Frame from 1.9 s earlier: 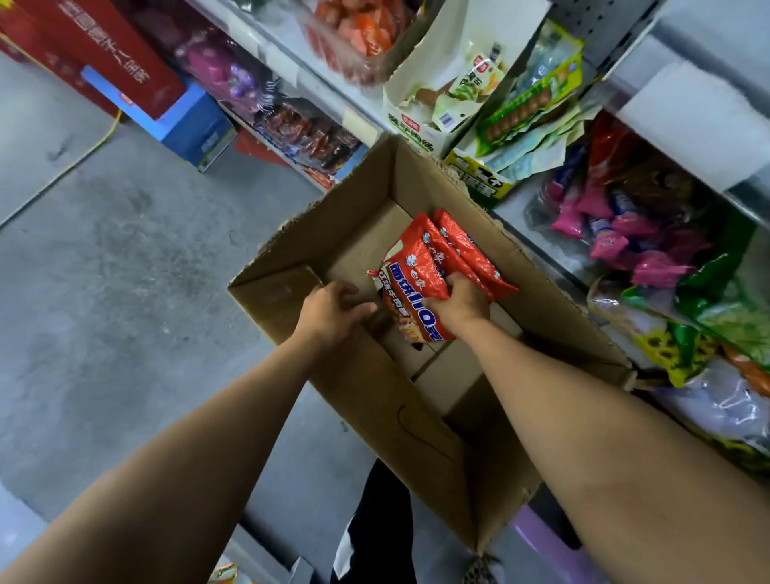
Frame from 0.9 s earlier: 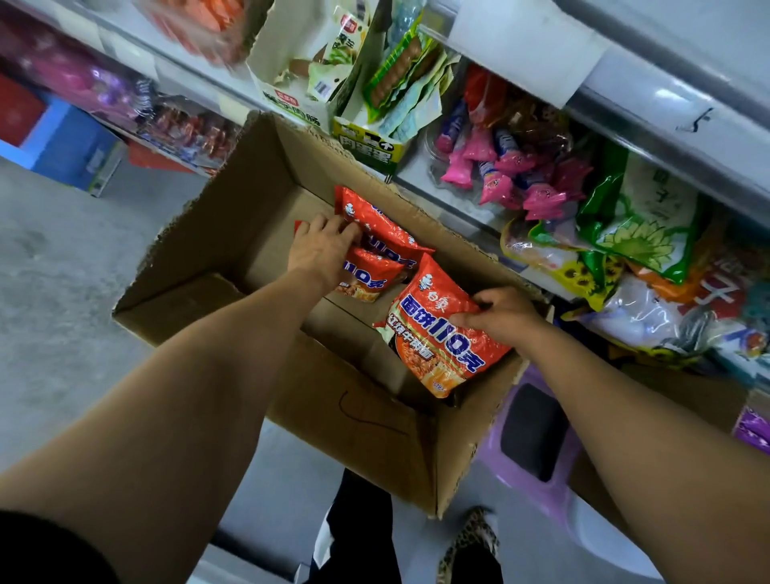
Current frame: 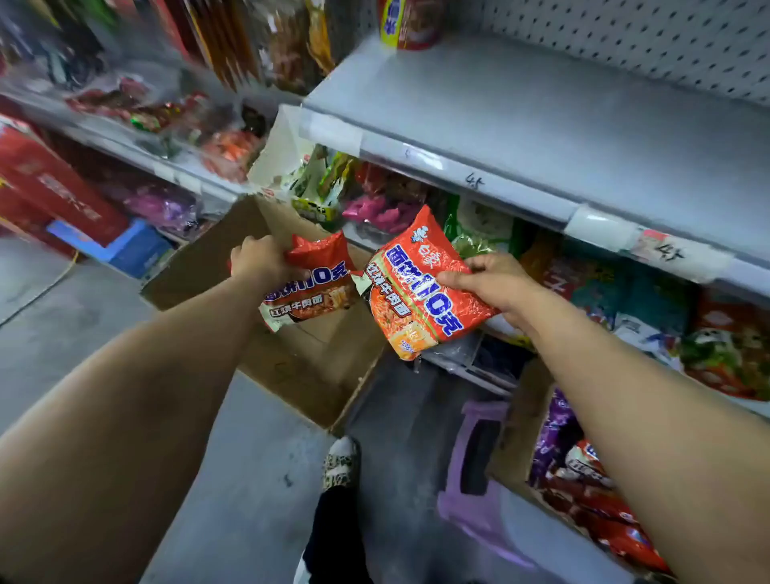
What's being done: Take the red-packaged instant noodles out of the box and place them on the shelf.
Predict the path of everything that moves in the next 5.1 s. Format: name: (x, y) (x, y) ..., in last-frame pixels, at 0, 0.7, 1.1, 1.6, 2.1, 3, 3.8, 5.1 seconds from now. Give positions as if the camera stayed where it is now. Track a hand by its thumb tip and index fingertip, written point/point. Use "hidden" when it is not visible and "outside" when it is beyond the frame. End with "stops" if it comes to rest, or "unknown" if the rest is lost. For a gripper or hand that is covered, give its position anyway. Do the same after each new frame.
red instant noodle packet: (421, 287) outside hidden hidden outside outside hidden hidden
red instant noodle packet: (308, 284) outside outside outside outside outside outside outside
left hand: (310, 277)/(286, 260) outside/(717, 52) outside outside outside outside unknown
right hand: (437, 286)/(451, 278) outside unknown

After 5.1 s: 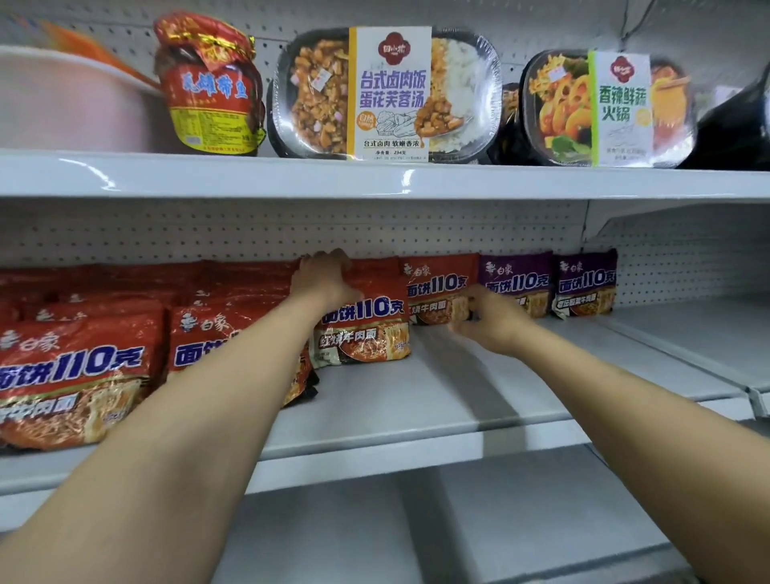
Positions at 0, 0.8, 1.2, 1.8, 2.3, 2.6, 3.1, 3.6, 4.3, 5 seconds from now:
red instant noodle packet: (361, 315) (381, 344) stops
left hand: (364, 296)/(348, 265) outside/(14, 568) outside outside outside outside outside outside outside (334, 495)/(292, 453)
right hand: (447, 325)/(460, 295) (325, 539)/(338, 430) outside/(170, 574) outside outside outside outside outside outside outside/(497, 569)

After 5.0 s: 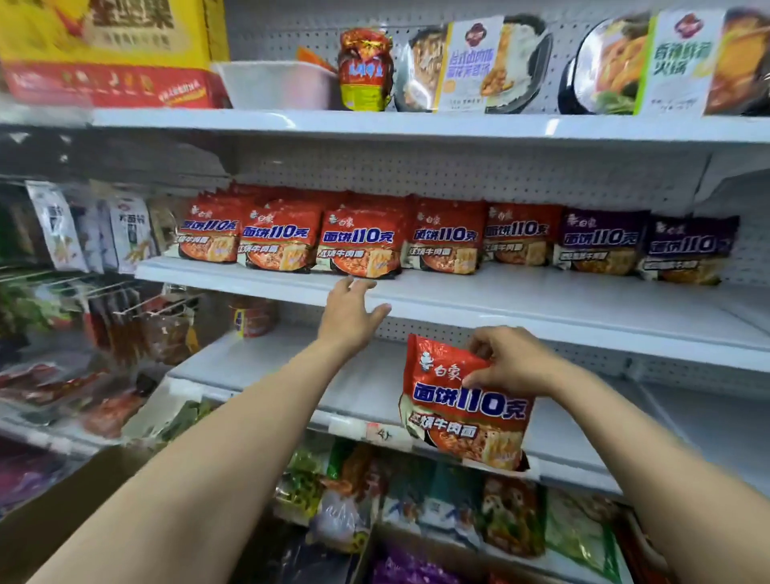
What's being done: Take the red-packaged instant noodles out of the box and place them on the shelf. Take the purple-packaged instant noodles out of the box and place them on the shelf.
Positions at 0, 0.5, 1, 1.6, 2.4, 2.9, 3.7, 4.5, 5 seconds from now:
red instant noodle packet: (467, 403) (482, 249) (449, 249) (439, 244) (448, 233) stops
left hand: (386, 304)/(370, 284) (388, 255)/(378, 243) (372, 251)/(370, 242) (371, 252)/(369, 239) (452, 267)/(424, 241) (550, 396)/(508, 365) (483, 554)/(449, 533) outside outside
right hand: (460, 385)/(463, 358) (480, 225)/(483, 205) (443, 229)/(446, 214) (433, 224)/(436, 215) (516, 269)/(526, 234) (637, 406)/(641, 371) (544, 578)/(547, 555) outside outside

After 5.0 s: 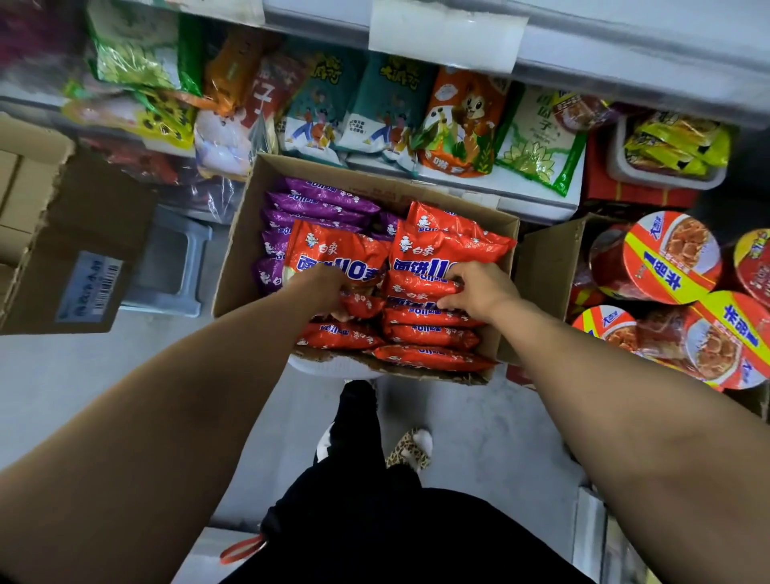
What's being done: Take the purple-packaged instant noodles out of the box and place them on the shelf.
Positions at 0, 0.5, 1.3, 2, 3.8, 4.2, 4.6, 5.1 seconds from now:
red instant noodle packet: (423, 291) (468, 283) outside hidden hidden hidden hidden hidden
red instant noodle packet: (349, 305) (326, 299) (175, 60) hidden hidden hidden hidden hidden
left hand: (346, 324)/(347, 290) (350, 288)/(323, 246) outside unknown
right hand: (434, 304)/(444, 277) (480, 274)/(500, 247) outside unknown

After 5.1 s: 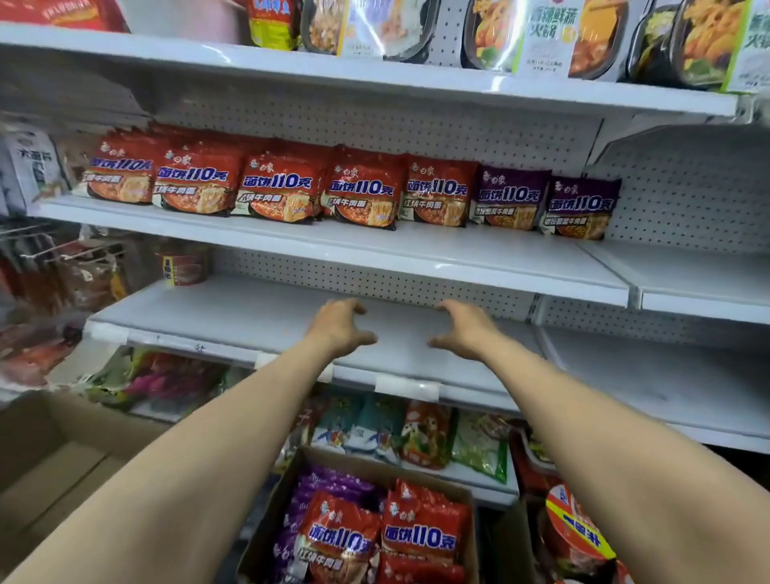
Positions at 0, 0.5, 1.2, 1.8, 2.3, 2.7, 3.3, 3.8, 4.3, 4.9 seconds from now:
red instant noodle packet: outside outside outside outside (420, 527) (420, 528) (421, 532) (434, 505) (456, 396) (479, 251)
red instant noodle packet: outside outside outside outside outside outside outside (321, 528) (329, 415) (350, 284)
left hand: (378, 338)/(362, 312) (361, 476)/(345, 455) outside/(351, 575) (356, 573)/(344, 569) outside/(346, 580) (353, 570)/(343, 560) outside/(336, 555) (327, 518)/(315, 506) (338, 397)/(327, 384) (364, 260)/(355, 249)
right hand: (426, 343)/(436, 308) (406, 480)/(416, 453) outside outside (425, 526)/(430, 522) (426, 525)/(432, 525) (426, 527)/(432, 526) (440, 500)/(447, 500) (460, 388)/(473, 391) (484, 243)/(493, 239)

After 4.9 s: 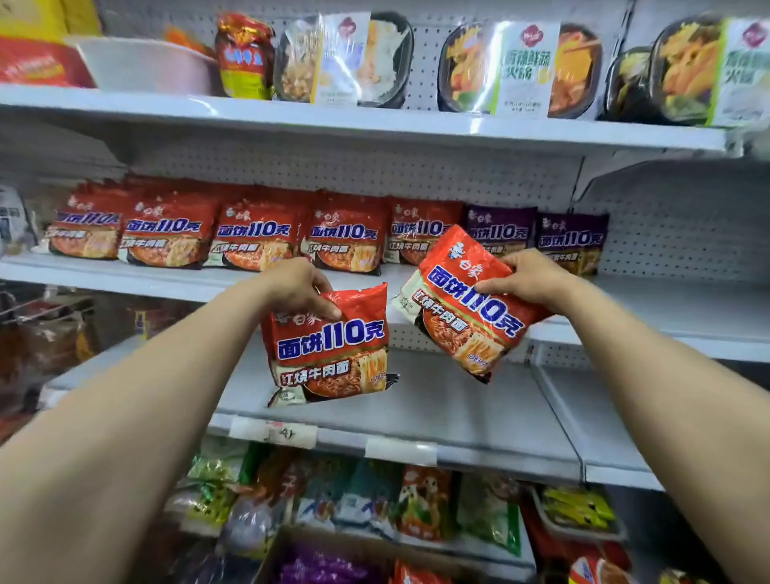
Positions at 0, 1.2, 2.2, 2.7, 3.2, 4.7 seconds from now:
red instant noodle packet: (469, 302) (431, 231) (425, 238) (425, 238) (425, 238) hidden
red instant noodle packet: (328, 344) (335, 249) (344, 244) (344, 244) (344, 244) hidden
left hand: (342, 317)/(333, 304) (344, 224)/(345, 218) (358, 239)/(340, 205) (379, 324)/(353, 297) (370, 482)/(345, 463) outside
right hand: (475, 292)/(484, 286) (427, 226)/(426, 215) (420, 236)/(428, 203) (430, 338)/(444, 301) (428, 483)/(434, 452) outside

